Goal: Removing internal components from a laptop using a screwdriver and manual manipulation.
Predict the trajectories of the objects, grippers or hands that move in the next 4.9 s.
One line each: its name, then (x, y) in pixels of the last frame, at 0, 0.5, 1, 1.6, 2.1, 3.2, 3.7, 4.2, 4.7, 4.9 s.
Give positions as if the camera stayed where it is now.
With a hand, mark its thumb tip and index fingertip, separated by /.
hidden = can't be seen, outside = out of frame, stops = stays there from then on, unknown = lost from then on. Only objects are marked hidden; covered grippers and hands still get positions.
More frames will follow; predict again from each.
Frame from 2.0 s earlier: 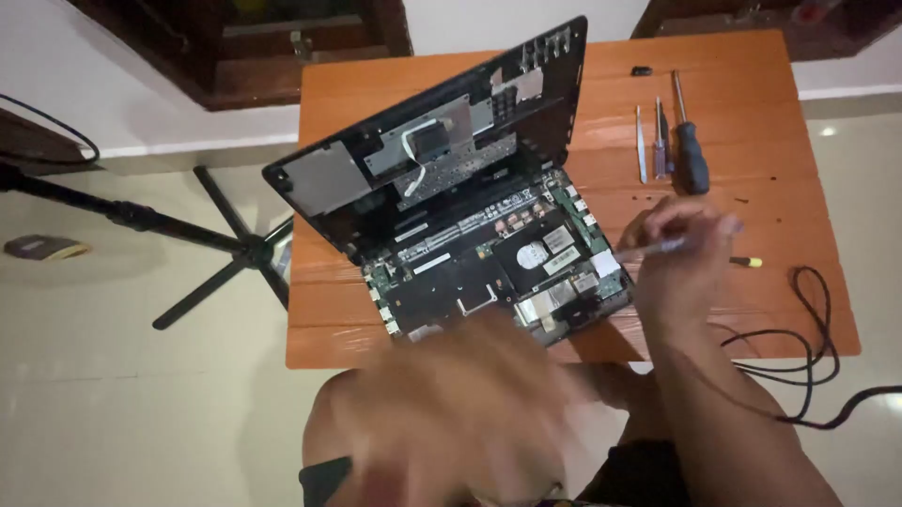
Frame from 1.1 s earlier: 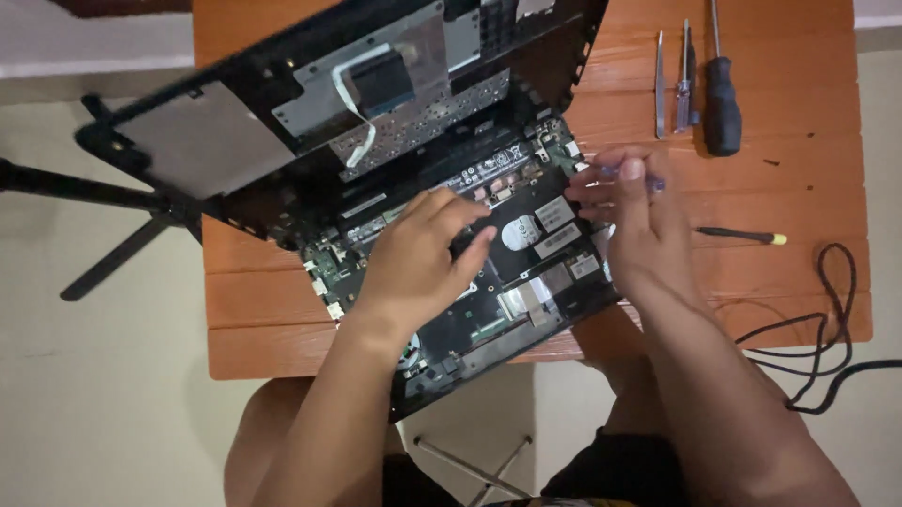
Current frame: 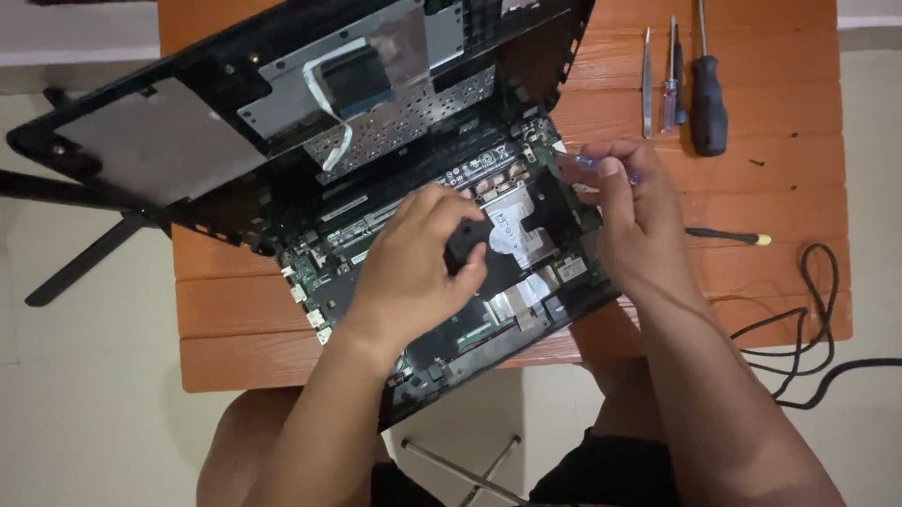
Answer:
left hand: (478, 252)/(475, 224) (462, 258)/(446, 229) (460, 261)/(444, 232) (460, 262)/(444, 233) (463, 259)/(445, 233) (470, 255)/(449, 236) stops
right hand: (615, 163)/(590, 150) (630, 148)/(603, 150) (611, 157)/(593, 152) (603, 160)/(588, 155) (580, 170)/(586, 156) (573, 174)/(567, 165) (581, 167)/(575, 156) (600, 159)/(596, 155) (591, 165)/(585, 164) (592, 165)/(586, 162)

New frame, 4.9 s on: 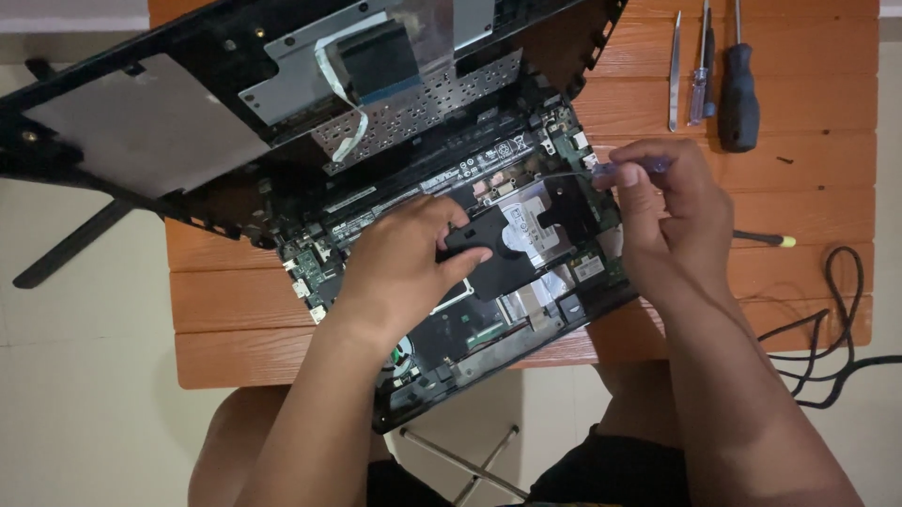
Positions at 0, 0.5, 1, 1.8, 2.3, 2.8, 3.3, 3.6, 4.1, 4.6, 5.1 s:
small screwdriver with clear purple handle: (606, 170) (605, 170) (589, 179) (583, 174) (583, 176) (585, 179) (586, 173) (615, 161) (652, 128) (613, 121) (613, 121)
right hand: (626, 164)/(617, 160) (622, 161)/(615, 156) (589, 179)/(593, 165) (603, 167)/(601, 152) (592, 174)/(608, 154) (582, 174)/(604, 167) (585, 174)/(596, 154) (628, 162)/(647, 136) (652, 140)/(664, 154) (715, 179)/(717, 160) (738, 230)/(733, 232)

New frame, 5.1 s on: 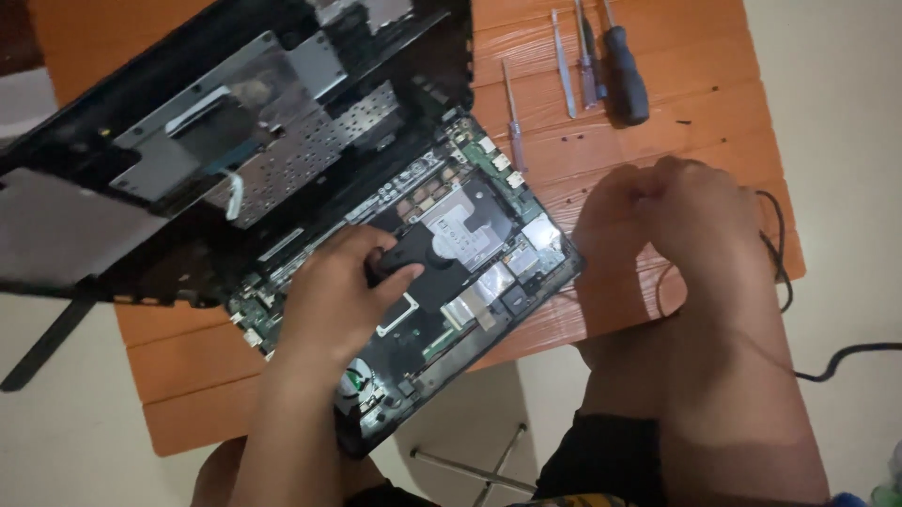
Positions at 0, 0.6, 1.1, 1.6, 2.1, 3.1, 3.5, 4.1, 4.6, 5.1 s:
black precision screwdriver with yellow cap: hidden (510, 202) (535, 156) (518, 156) (483, 169) (474, 170) (474, 171) (515, 156) (519, 143) (482, 165)
right hand: (652, 197)/(653, 199) (518, 192)/(513, 186) (559, 151)/(527, 146) (521, 151)/(512, 154) (495, 184)/(493, 135) (495, 172)/(483, 142) (490, 174)/(484, 137) (534, 134)/(533, 117) (540, 136)/(525, 159) (503, 158)/(499, 150)

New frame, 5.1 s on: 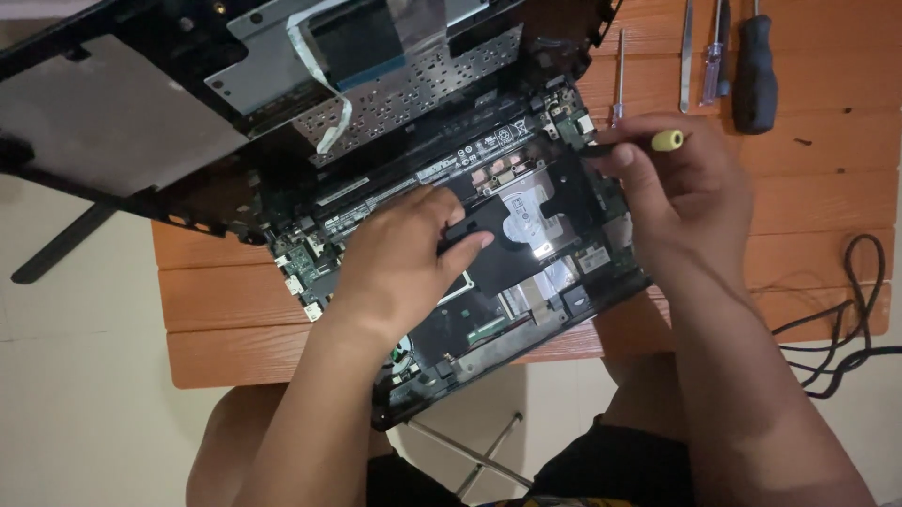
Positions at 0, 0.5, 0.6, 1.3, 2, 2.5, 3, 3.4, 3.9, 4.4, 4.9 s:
black precision screwdriver with yellow cap: (617, 146) (630, 149) (629, 150) (596, 151) (580, 149) (596, 159) (604, 154) (602, 155) (647, 127) (649, 128) (593, 153)
left hand: (483, 236)/(456, 228) (488, 249)/(447, 250) stops
right hand: (622, 142)/(618, 133) (616, 145)/(629, 145) (614, 143)/(624, 140) (593, 157)/(608, 123) (603, 149)/(608, 129) (587, 145)/(615, 135) (576, 150)/(578, 148) (575, 159)/(583, 135) (636, 133)/(654, 84) (653, 137)/(659, 89) (569, 158)/(584, 155)

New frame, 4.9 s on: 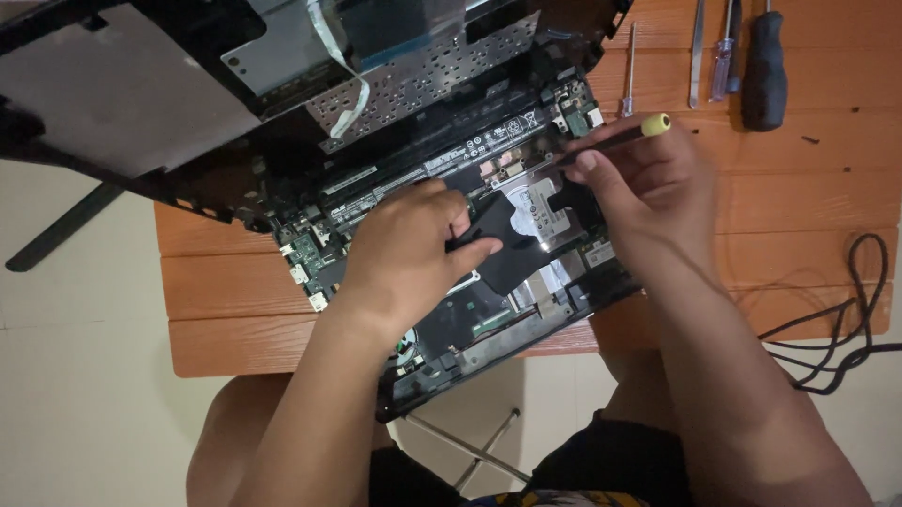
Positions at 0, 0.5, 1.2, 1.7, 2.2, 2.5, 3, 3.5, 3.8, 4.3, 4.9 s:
black precision screwdriver with yellow cap: (603, 146) (583, 156) (570, 159) (564, 185) (591, 161) (580, 164) (586, 162) (584, 155) outside (763, 205) (738, 190)
black precision screwdriver with blue cap: (736, 35) (736, 35) (736, 35) (736, 35) (736, 35) (736, 35) (736, 35) (736, 35) (736, 35) (736, 35) (733, 63)
black plastic drive cover flap with white labels: (505, 244) (504, 243) (505, 241) (533, 248) (533, 248) (533, 248) (533, 248) (553, 262) (507, 231) stops
left hand: (494, 245)/(455, 242) (495, 246)/(455, 243) (495, 246)/(455, 239) (553, 195)/(577, 141) (584, 170)/(604, 143) (580, 173)/(584, 158) (574, 177)/(601, 111) (571, 280)/(547, 251) (526, 262)/(490, 260) (526, 256)/(484, 267) (525, 262)/(493, 253)
right hand: (578, 151)/(594, 148) (565, 161)/(574, 150) (555, 165)/(562, 156) (539, 183)/(542, 180) (544, 177)/(541, 171) (543, 180)/(536, 178) (541, 178)/(533, 168) (547, 169)/(541, 157) (748, 122)/(805, 78) (755, 215)/(748, 223) outside/(755, 29)

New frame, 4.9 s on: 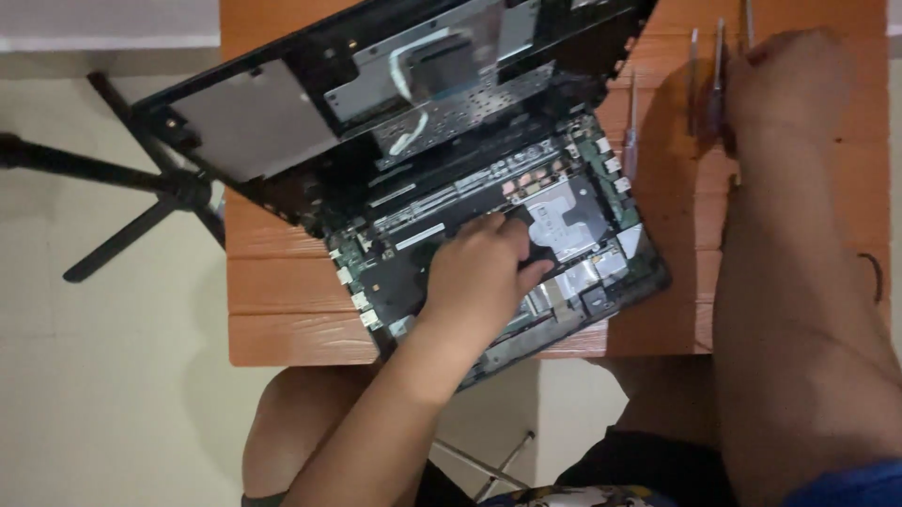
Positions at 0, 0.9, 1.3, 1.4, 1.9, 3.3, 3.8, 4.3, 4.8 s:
black precision screwdriver with blue cap: (729, 99) (646, 168) (637, 187) (660, 177) (724, 167) (571, 186) (617, 168) (615, 181) (609, 185)
black plastic drive cover flap with white labels: (527, 239) (531, 243) (533, 245) (539, 238) (569, 216) (548, 222) stops
left hand: (544, 268)/(516, 260) (545, 273)/(510, 213) (548, 274)/(507, 227) (556, 267)/(518, 214) (611, 323)/(583, 219) (494, 274)/(487, 230) (533, 275)/(501, 219) stops
right hand: (724, 40)/(747, 70) (650, 191)/(644, 190) (612, 192)/(621, 162) (639, 171)/(634, 156) (767, 165)/(721, 162) (576, 176)/(565, 181) (627, 157)/(616, 161) (602, 178)/(593, 175) (597, 182)/(587, 175)

